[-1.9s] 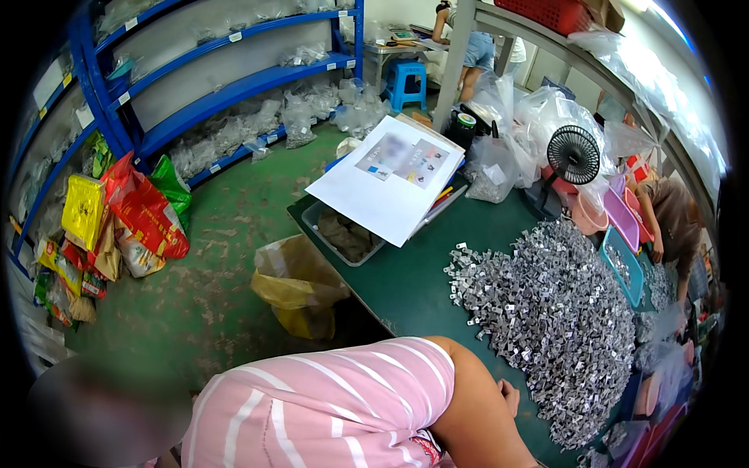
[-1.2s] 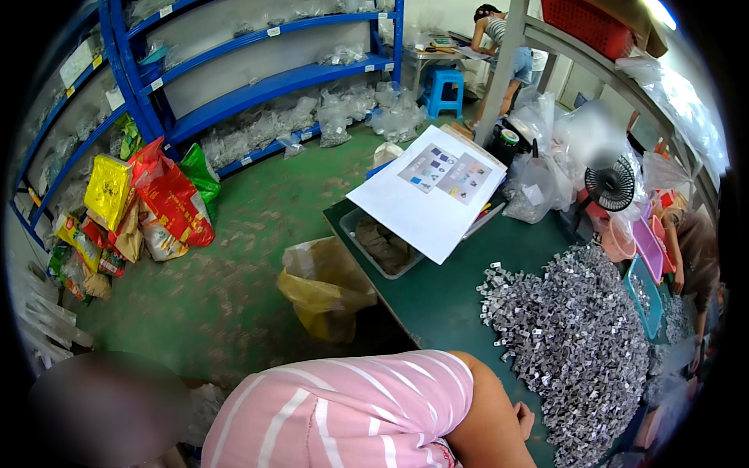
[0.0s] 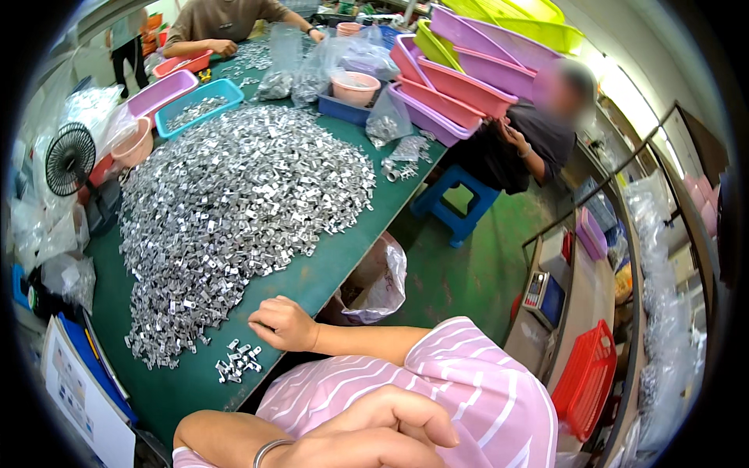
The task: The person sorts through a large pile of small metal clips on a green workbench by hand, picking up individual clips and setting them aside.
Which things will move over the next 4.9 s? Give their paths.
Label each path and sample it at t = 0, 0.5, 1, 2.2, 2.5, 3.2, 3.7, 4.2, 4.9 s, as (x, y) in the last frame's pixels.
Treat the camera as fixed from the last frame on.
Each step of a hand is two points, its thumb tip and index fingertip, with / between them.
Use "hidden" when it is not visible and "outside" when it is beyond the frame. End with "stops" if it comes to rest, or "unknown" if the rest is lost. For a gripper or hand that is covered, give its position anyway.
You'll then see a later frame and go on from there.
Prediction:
bunch of steel rings: hidden hidden hidden (403, 194) (250, 297) (221, 304) (229, 307) (230, 308) (208, 336)
left hand: outside outside outside/(432, 460) (302, 266)/(330, 264) (213, 285)/(249, 263) (186, 302)/(209, 268) (198, 304)/(216, 274) (194, 306)/(212, 272) (158, 344)/(175, 296)
right hand: (254, 325)/(256, 324) (249, 324)/(251, 322) (451, 182)/(456, 178) (405, 207)/(406, 191) (286, 294)/(258, 276) (253, 323)/(240, 296) (258, 323)/(245, 297) (274, 309)/(279, 310) (272, 305)/(280, 305)

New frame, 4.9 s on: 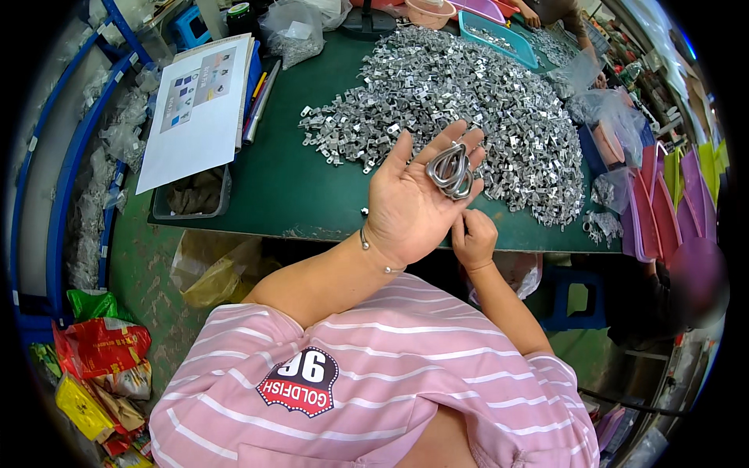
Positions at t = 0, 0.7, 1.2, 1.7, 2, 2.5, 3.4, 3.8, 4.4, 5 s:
bunch of steel rings: (451, 171) (438, 162) (431, 153) (414, 147) (419, 134) (416, 124) (453, 95) hidden hidden hidden
small metal clip: hidden hidden hidden hidden hidden hidden hidden hidden (474, 163) (431, 218)
left hand: (403, 129)/(458, 122) (390, 124)/(442, 122) (390, 121)/(436, 122) (372, 118)/(425, 120) (379, 116)/(427, 116) (385, 118)/(423, 108) (360, 119)/(405, 118) (359, 119)/(403, 117) (338, 118)/(388, 114) (323, 163)/(348, 159)
right hand: (455, 212)/(459, 219) (455, 213)/(458, 220) (456, 217)/(459, 211) (416, 170)/(420, 135) (419, 153)/(423, 124) (422, 134)/(422, 115) (450, 84)/(460, 98) (520, 41)/(514, 46) (499, 152)/(475, 138) (441, 217)/(441, 205)

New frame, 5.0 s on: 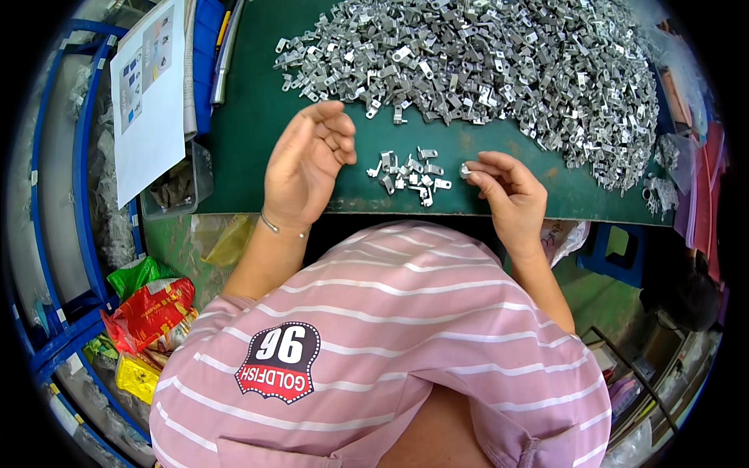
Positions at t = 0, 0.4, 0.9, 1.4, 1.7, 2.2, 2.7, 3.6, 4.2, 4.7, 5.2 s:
small metal clip: (465, 172) (449, 168) (429, 163) (394, 146) (364, 147) (366, 149) (362, 154) (355, 161) (377, 157) (378, 160) hidden
small metal clip: hidden hidden hidden hidden hidden (411, 132) (399, 150) hidden hidden hidden hidden
left hand: (301, 123)/(338, 108) (427, 165)/(431, 146) (424, 171)/(428, 152) (387, 156)/(385, 142) (357, 153)/(355, 141) (357, 157)/(353, 143) (387, 161)/(386, 143) (348, 163)/(344, 153) (377, 168)/(371, 141) (378, 170)/(369, 145) (357, 162)/(349, 153)
right hand: (478, 173)/(479, 154) (464, 175)/(471, 148) (439, 173)/(446, 159) (436, 152)/(438, 141) (423, 128)/(404, 110) (424, 132)/(421, 123) (406, 156)/(408, 140) (382, 141)/(390, 140) (394, 159)/(389, 158) (394, 169)/(384, 151) (467, 45)/(450, 46)

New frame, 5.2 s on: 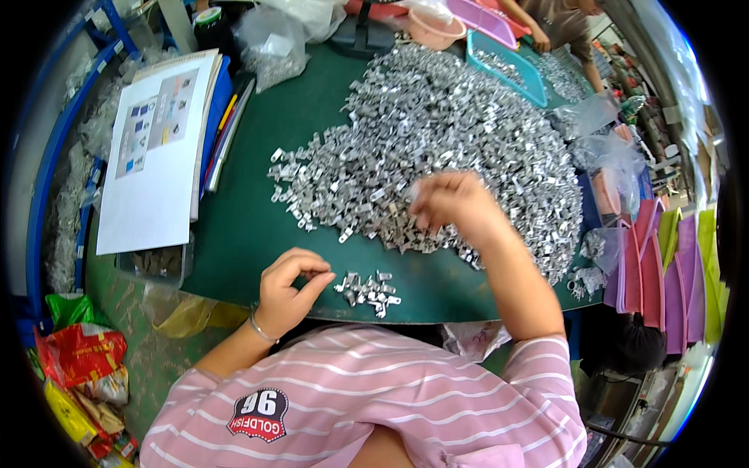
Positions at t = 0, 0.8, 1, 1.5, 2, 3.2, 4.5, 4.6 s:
handful of small metal clips: hidden hidden hidden (388, 273) (403, 272) (398, 281) (413, 274) (413, 279)
handful of small metal clips: hidden (322, 276) (353, 274) (354, 276) (375, 272) (350, 283) hidden hidden
left hand: (329, 277)/(324, 269) (321, 267)/(323, 262) (345, 275)/(346, 267) (350, 278)/(352, 269) (366, 279)/(367, 258) (340, 274)/(344, 278) (352, 292)/(353, 284) (353, 292)/(354, 284)
right hand: (429, 192)/(415, 190) (404, 280)/(401, 270) (396, 278)/(395, 267) (395, 279)/(396, 270) (403, 279)/(396, 269) (405, 285)/(402, 284) (395, 286)/(391, 280) (390, 287)/(386, 281)

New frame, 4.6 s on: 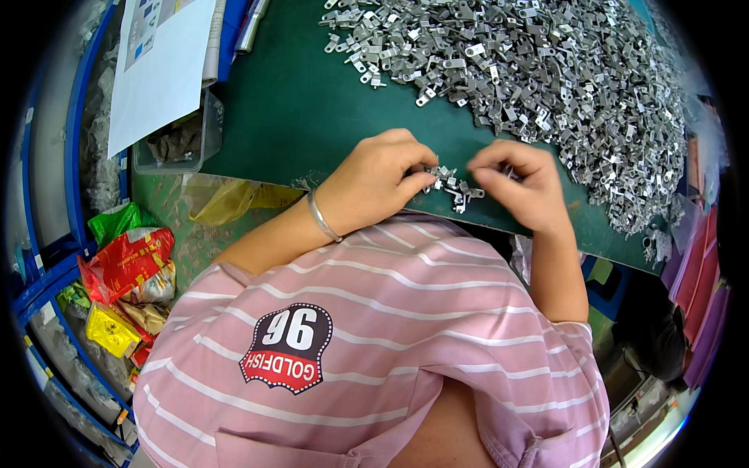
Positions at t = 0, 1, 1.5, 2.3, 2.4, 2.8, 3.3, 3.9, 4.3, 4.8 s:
handful of small metal clips: (509, 172) (509, 167) (510, 177) (498, 181) (503, 180) (526, 174) (532, 178) (539, 181) (502, 193) (495, 201)
handful of small metal clips: hidden (408, 150) (410, 160) (413, 175) (398, 171) (334, 119) (372, 125) (389, 138) (400, 147) (414, 159)
left hand: (427, 175)/(430, 164) (440, 151)/(441, 151) (434, 157)/(439, 152) (418, 182)/(420, 168) (417, 175)/(418, 163) (375, 122)/(374, 118) (398, 133)/(399, 134) (445, 200)/(450, 188) (440, 200)/(443, 189) (436, 171)/(442, 169)
right hand: (477, 177)/(473, 167) (477, 161)/(477, 148) (503, 165)/(500, 154) (465, 178)/(465, 173) (447, 189)/(446, 177) (531, 164)/(504, 157) (468, 202)/(472, 184) (537, 163)/(526, 166) (489, 197)/(483, 184) (474, 204)/(472, 196)

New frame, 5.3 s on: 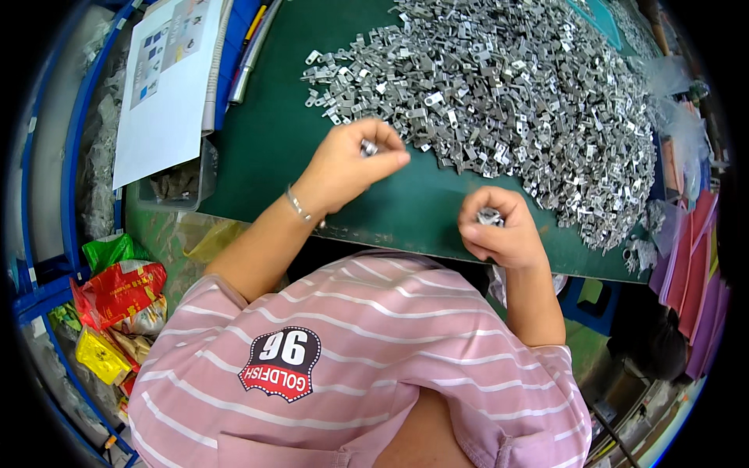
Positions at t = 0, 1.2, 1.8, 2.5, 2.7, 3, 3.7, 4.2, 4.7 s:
handful of small metal clips: (489, 218) (516, 207) (493, 222) (492, 224) (484, 226) (480, 188) (498, 220) (488, 204) (479, 190)
handful of small metal clips: (369, 147) (371, 195) (391, 210) (388, 206) (387, 204) (388, 205) (430, 200) (405, 187) (395, 195)
small metal clip: hidden (466, 175) (466, 175) (466, 175) (466, 175) (465, 174) (462, 203) (437, 192) (437, 191)
left hand: (403, 159)/(399, 149) (390, 196)/(395, 187) (413, 215)/(415, 207) (412, 211)/(412, 203) (411, 209)/(411, 201) (411, 209)/(411, 202) (452, 213)/(458, 190) (438, 206)/(436, 190) (421, 179)/(431, 183)
right hand: (471, 226)/(472, 219) (496, 198)/(494, 186) (470, 217)/(464, 216) (470, 223)/(466, 218) (463, 221)/(463, 215) (466, 179)/(469, 169) (472, 216)/(473, 206) (463, 178)/(466, 168) (464, 180)/(469, 174)

